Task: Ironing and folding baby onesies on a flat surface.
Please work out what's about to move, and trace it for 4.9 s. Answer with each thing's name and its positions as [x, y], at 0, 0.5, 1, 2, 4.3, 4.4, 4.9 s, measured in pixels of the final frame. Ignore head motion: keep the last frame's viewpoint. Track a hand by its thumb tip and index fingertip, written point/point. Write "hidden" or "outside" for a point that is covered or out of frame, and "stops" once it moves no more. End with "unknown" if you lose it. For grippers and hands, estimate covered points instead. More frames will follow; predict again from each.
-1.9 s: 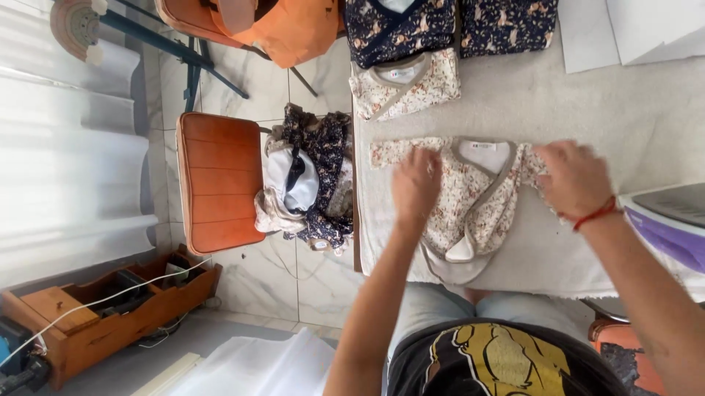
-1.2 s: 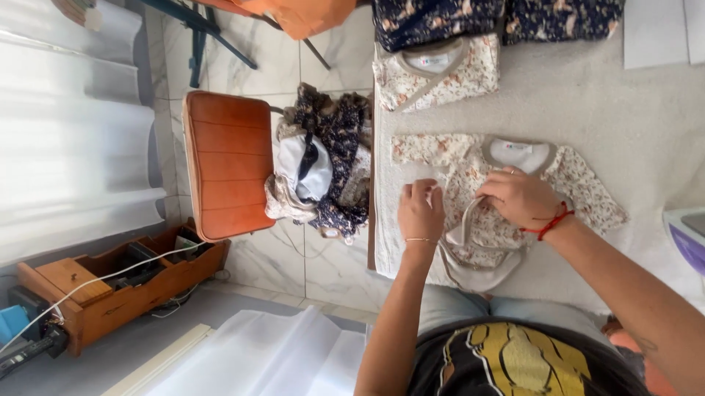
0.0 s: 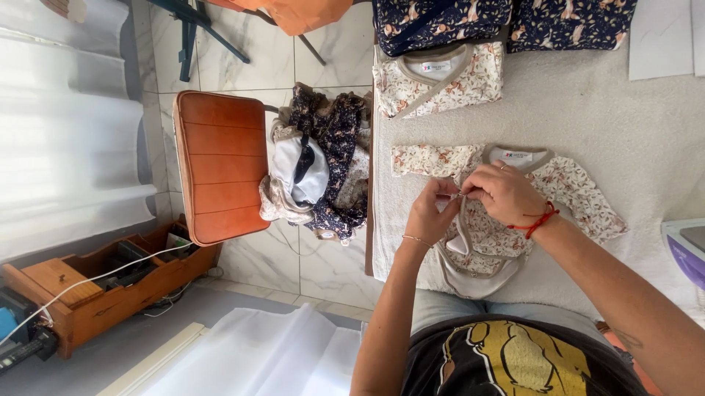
cream floral baby onesie: [493, 218] [492, 218] [497, 214] [495, 206] [491, 205] [491, 212] [490, 204]
left hand: [461, 202]/[455, 191] [455, 199]/[450, 193] [457, 198]/[451, 192] [552, 209]/[583, 185] [468, 224]/[463, 234] [473, 230]/[480, 251] [440, 245]/[449, 250]
right hand: [462, 194]/[468, 194] [462, 191]/[465, 189] [464, 195]/[468, 193] [621, 215]/[617, 200] [679, 283]/[697, 293] [607, 290]/[635, 292] [510, 255]/[506, 249]

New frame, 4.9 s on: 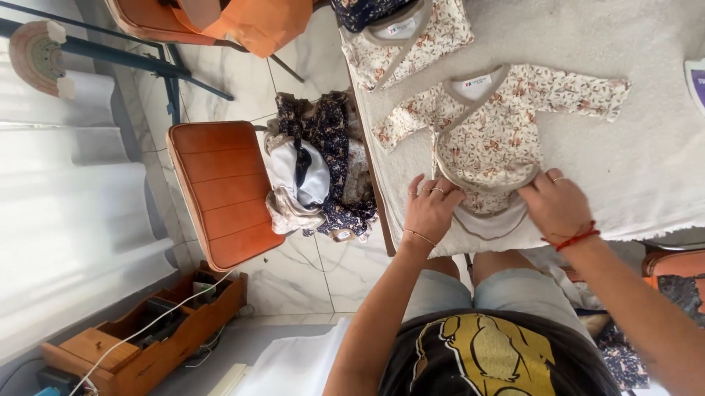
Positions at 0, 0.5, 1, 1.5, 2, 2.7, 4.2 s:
left hand: [450, 195]/[460, 198] [477, 244]/[479, 227] [479, 220]/[469, 217] [473, 208]/[469, 211] [495, 196]/[456, 196] [419, 123]/[404, 105] [513, 239]/[492, 188]
right hand: [524, 188]/[519, 182] [499, 249]/[496, 240] [496, 219]/[499, 213] [502, 210]/[500, 210] [505, 199]/[526, 200] [579, 93]/[598, 70] [539, 220]/[524, 207]

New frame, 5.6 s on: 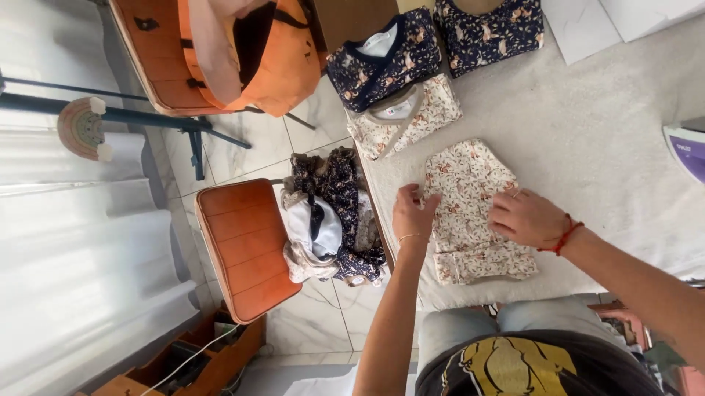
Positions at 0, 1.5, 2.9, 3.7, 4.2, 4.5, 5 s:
cream floral baby onesie: [474, 215] [480, 235] [478, 212] [403, 121] stops
cream floral baby onesie: hidden hidden hidden hidden [268, 268] [231, 324] [319, 331]
left hand: [439, 194]/[416, 189] [418, 220]/[436, 218] [435, 224]/[419, 226] [329, 206]/[329, 204] [278, 278]/[282, 282] [251, 345]/[258, 340] [323, 361]/[316, 355]
right hand: [490, 226]/[494, 221] [532, 210]/[490, 210] [488, 205]/[510, 193] [471, 120]/[483, 109] [371, 272]/[372, 266] [296, 303]/[293, 269] [342, 339]/[344, 331]

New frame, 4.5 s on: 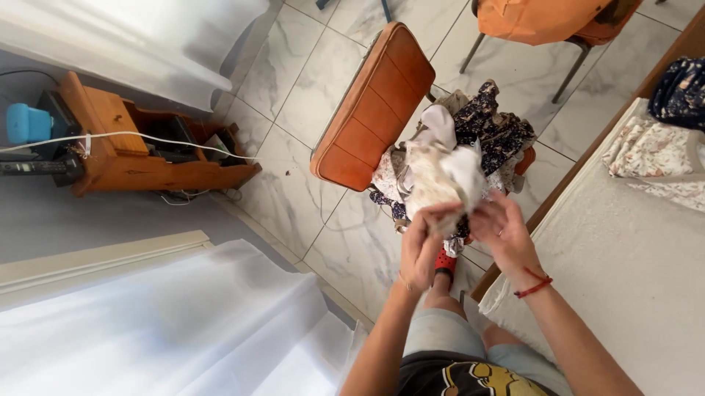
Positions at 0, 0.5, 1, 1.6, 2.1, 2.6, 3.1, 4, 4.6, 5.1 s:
cream floral baby onesie: [438, 187] [563, 287] [600, 337] outside outside [642, 362] outside outside outside [703, 334]
left hand: [450, 227]/[448, 227] [560, 320]/[540, 304] outside/[622, 381] outside [658, 392]/outside [634, 352]/[675, 320] [700, 393]/[688, 382] [670, 290]/[682, 277] [619, 335]/[633, 350] [635, 394]/[639, 382]
right hand: [473, 223]/[490, 191] [562, 312]/[586, 310] [635, 382]/[628, 381] outside outside outside outside outside outside outside

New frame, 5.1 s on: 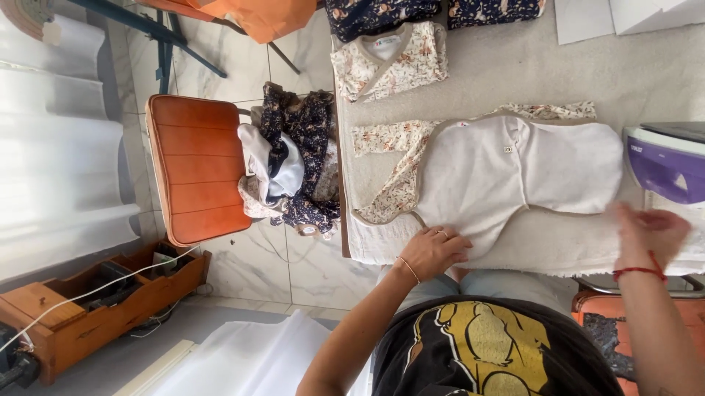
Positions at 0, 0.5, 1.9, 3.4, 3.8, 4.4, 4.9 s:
cream floral baby onesie: [480, 178] [474, 179] [484, 173] [487, 159] [478, 164] [467, 178] [464, 178]
purple and white iron: [668, 163] [660, 176] [447, 205] [452, 160] [435, 167] [477, 167] [473, 181]
left hand: [466, 257]/[467, 245] [482, 256]/[475, 246] [377, 192]/[370, 188] [391, 131]/[391, 129] [380, 140]/[382, 137] [449, 235]/[465, 237] [478, 250]/[473, 253]
right hand: [618, 203]/[650, 213] [651, 201]/[655, 201] [436, 214]/[456, 223] [429, 172]/[447, 189] [415, 172]/[440, 185] [472, 175]/[493, 166] [469, 194]/[486, 179]

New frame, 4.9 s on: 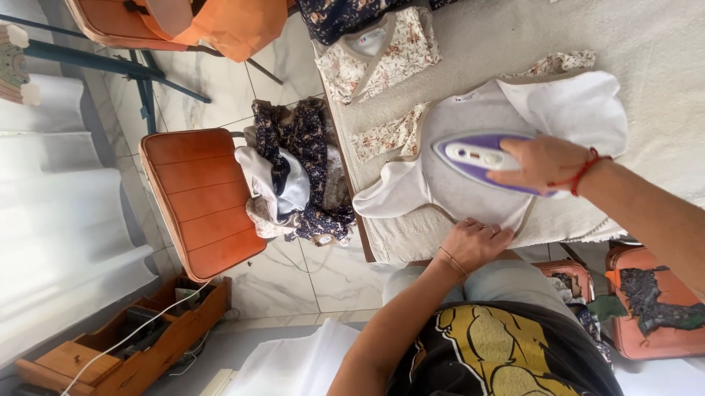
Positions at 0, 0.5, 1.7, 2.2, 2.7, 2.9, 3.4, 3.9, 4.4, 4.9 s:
cream floral baby onesie: [479, 160] [490, 149] [483, 156] [482, 156] [474, 159] [477, 159] [479, 156] [480, 157] [478, 154] [485, 156]
purple and white iron: [490, 162] [477, 211] outside outside outside outside outside outside outside [693, 157]
left hand: [508, 232]/[504, 235] [426, 244]/[424, 243] [601, 151]/[598, 142] [499, 201]/[479, 188] [469, 169]/[459, 169] [492, 174]/[474, 162] [440, 181]/[435, 175] [467, 204]/[440, 158] [488, 215]/[496, 202] [467, 187]/[464, 189]
right hand: [490, 177]/[503, 157] [471, 235]/[500, 229] outside [588, 207]/[601, 197] [541, 189]/[539, 166] [542, 189]/[544, 177] [548, 189]/[543, 186] [543, 187]/[528, 180] [677, 191]/outside [697, 165]/[687, 173]

